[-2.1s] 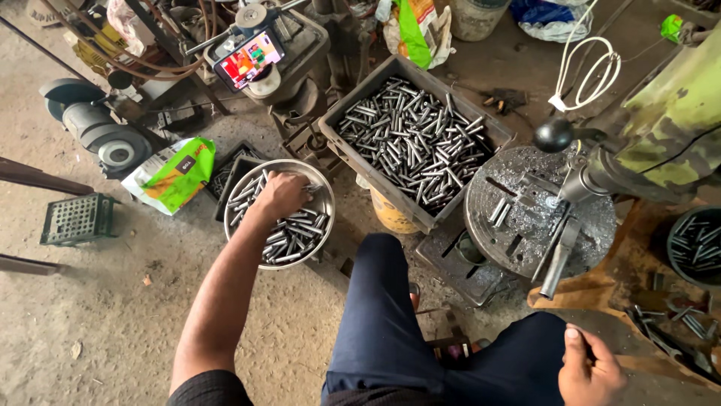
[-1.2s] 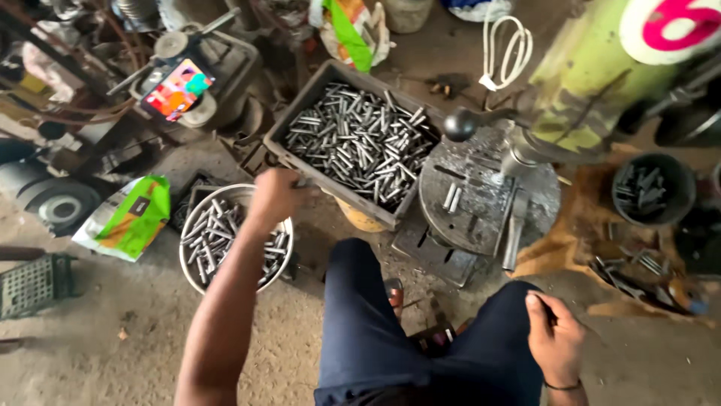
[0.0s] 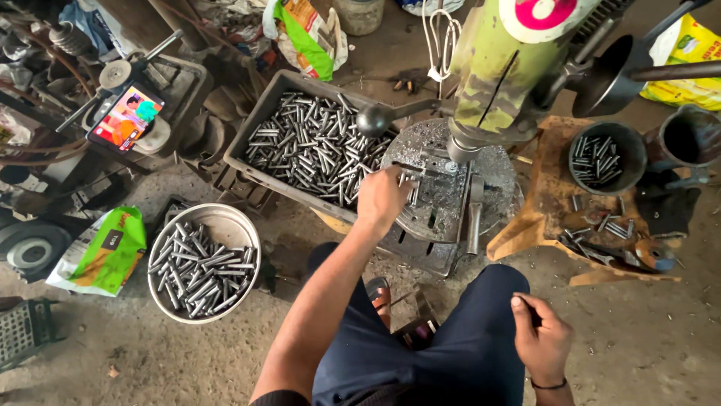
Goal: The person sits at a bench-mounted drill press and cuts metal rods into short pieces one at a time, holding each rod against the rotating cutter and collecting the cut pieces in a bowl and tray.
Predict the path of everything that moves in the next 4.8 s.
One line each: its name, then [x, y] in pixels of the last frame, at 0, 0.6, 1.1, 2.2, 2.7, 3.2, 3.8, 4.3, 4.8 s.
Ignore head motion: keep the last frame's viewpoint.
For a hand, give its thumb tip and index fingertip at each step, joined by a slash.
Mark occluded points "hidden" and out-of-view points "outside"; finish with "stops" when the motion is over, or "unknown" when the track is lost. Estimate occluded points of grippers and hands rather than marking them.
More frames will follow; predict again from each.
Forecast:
thick steel bar with flattened end: [474, 217] [474, 217] [491, 221] [582, 241] [573, 234] [547, 232] [474, 194] [478, 205] [478, 205]
long thin steel rod: [463, 208] [463, 208] [463, 195] [472, 175] [465, 170] [497, 173] [463, 200] stops
left hand: [409, 184]/[400, 175] [389, 210]/[389, 190] [448, 247]/[463, 231] [517, 195]/[518, 188] [503, 188]/[501, 183] [537, 223]/[556, 197] [416, 204]/[404, 191] [403, 177]/[401, 172] [412, 173]/[416, 139]
right hand: [516, 299]/[519, 295] [491, 277]/[502, 271] [500, 256]/[498, 237] [561, 244]/[562, 244] [532, 235]/[518, 234] [538, 241]/[529, 240] [473, 221]/[483, 208] [492, 241]/[500, 232] [510, 249]/[519, 242]

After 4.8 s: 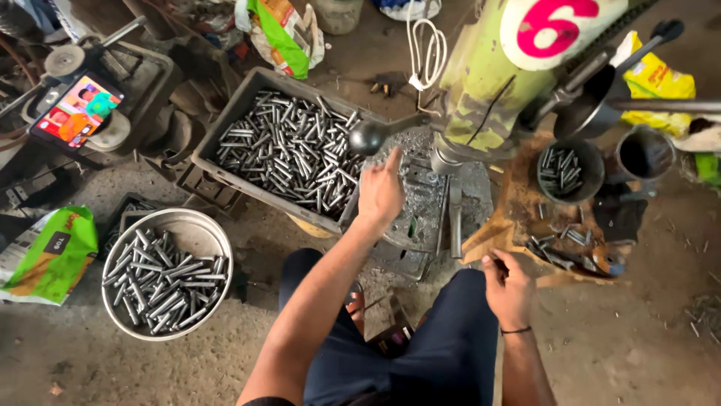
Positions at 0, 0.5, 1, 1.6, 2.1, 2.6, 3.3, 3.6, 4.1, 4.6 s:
left hand: [393, 183]/[396, 150] [373, 169]/[379, 162] [378, 172]/[385, 165] [382, 181]/[393, 156] [365, 186]/[359, 174] [376, 186]/[377, 184] [370, 204]/[377, 198] [372, 209]/[378, 193] [387, 174]/[389, 163] [423, 143]/[424, 145]
right hand: [485, 258]/[493, 250] [498, 270]/[502, 263] [494, 270]/[497, 264] [488, 262]/[491, 258] [494, 270]/[495, 264] [485, 272]/[487, 266] [488, 281]/[491, 275] [489, 278]/[491, 273] [491, 277]/[493, 271] [496, 281]/[499, 275]

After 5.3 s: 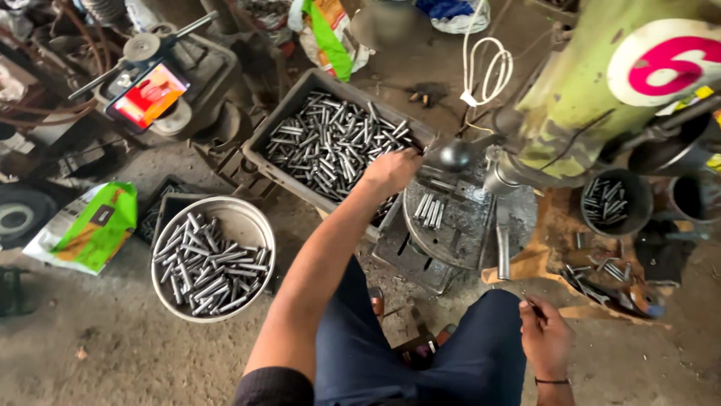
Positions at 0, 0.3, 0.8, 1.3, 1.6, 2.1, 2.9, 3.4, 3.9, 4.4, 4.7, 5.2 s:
left hand: [413, 166]/[418, 163] [393, 173]/[403, 161] [394, 175]/[408, 163] [404, 179]/[409, 170] [392, 176]/[398, 170] [403, 176]/[400, 170] [388, 166]/[392, 157] [421, 176]/[415, 179] [423, 180]/[420, 182] [437, 184]/[460, 172] [430, 204]/[439, 186] [440, 217]/[445, 196]
right hand: [523, 305]/[526, 298] [530, 314]/[532, 307] [534, 313]/[537, 308] [537, 314]/[540, 308] [548, 321]/[551, 318] [553, 322]/[558, 317] [569, 336]/[573, 331] [559, 328]/[564, 323] [552, 327]/[558, 320] outside outside outside

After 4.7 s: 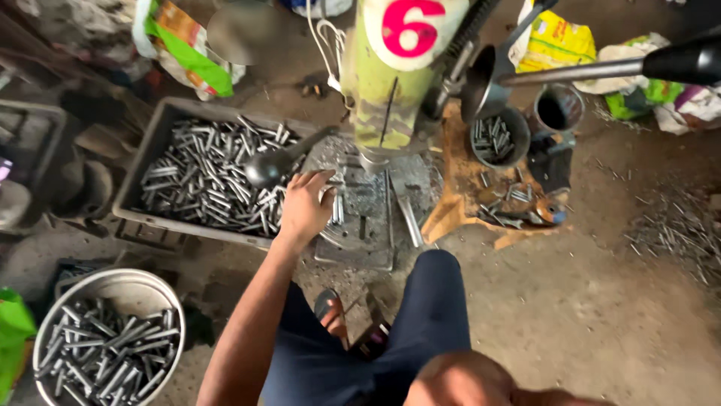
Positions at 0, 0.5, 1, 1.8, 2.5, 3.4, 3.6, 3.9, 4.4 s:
drill press steel feed lever: [577, 73] [577, 73] [577, 73] [510, 132] [512, 135] [501, 148] stops
left hand: [331, 192]/[333, 172] [345, 201]/[341, 180] [367, 207]/[350, 177] [370, 200]/[357, 178] [361, 236]/[343, 224] [367, 261]/[360, 259] [368, 263]/[360, 258] [371, 264]/[363, 260] [374, 267]/[367, 262]
right hand: [543, 361]/outside outside [542, 121]/[545, 130] [506, 182]/[506, 182] [503, 188]/[503, 185] [489, 187]/[490, 184] stops

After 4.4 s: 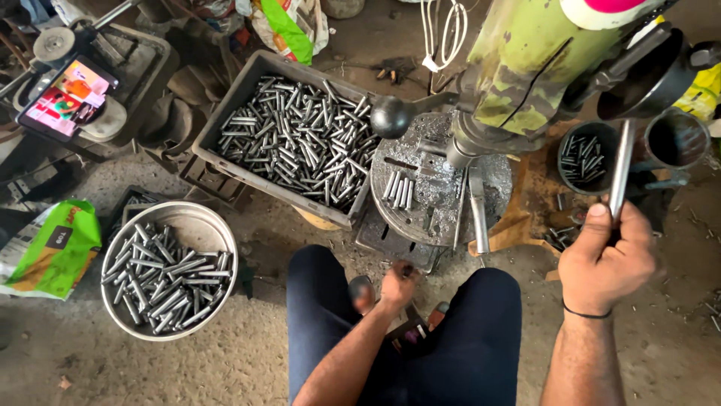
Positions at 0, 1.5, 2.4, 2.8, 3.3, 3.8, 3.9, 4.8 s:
drill press steel feed lever: [622, 167] [612, 181] [615, 166] stops
right hand: [602, 213]/[603, 208] [599, 214]/[595, 208] [595, 204]/[592, 202] [594, 202]/[593, 198] stops

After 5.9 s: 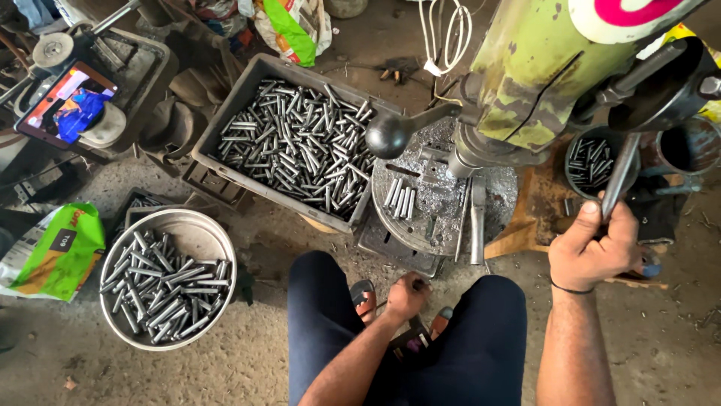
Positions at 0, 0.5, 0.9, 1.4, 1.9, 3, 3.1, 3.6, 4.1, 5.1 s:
thick steel bar with flattened end: [478, 222] [478, 222] [478, 222] [478, 222] [478, 222] [478, 222] [478, 222] [559, 254] [579, 269] [606, 272]
long thin steel rod: [462, 220] [462, 220] [462, 220] [462, 220] [462, 220] [462, 220] [462, 220] [493, 222] [487, 208] [472, 191]
drill press steel feed lever: [620, 176] [616, 176] [615, 175] [613, 172] [617, 165] outside stops
left hand: [432, 287]/[425, 279] [431, 286]/[423, 279] [431, 285]/[424, 277] [429, 284]/[423, 277] [430, 281]/[425, 272] [445, 276]/[453, 252] [448, 266]/[462, 245] [500, 289]/[517, 286] [511, 261]/[535, 255] [519, 212]/[516, 208]
right hand: [593, 206]/[600, 201] [590, 204]/[597, 200] [588, 198]/[595, 198] [587, 195]/[594, 194] [591, 196]/[597, 190] [527, 257]/[533, 246] [486, 256]/[498, 248] [541, 291]/[530, 273] [539, 298]/[539, 284] [551, 259]/[552, 258]

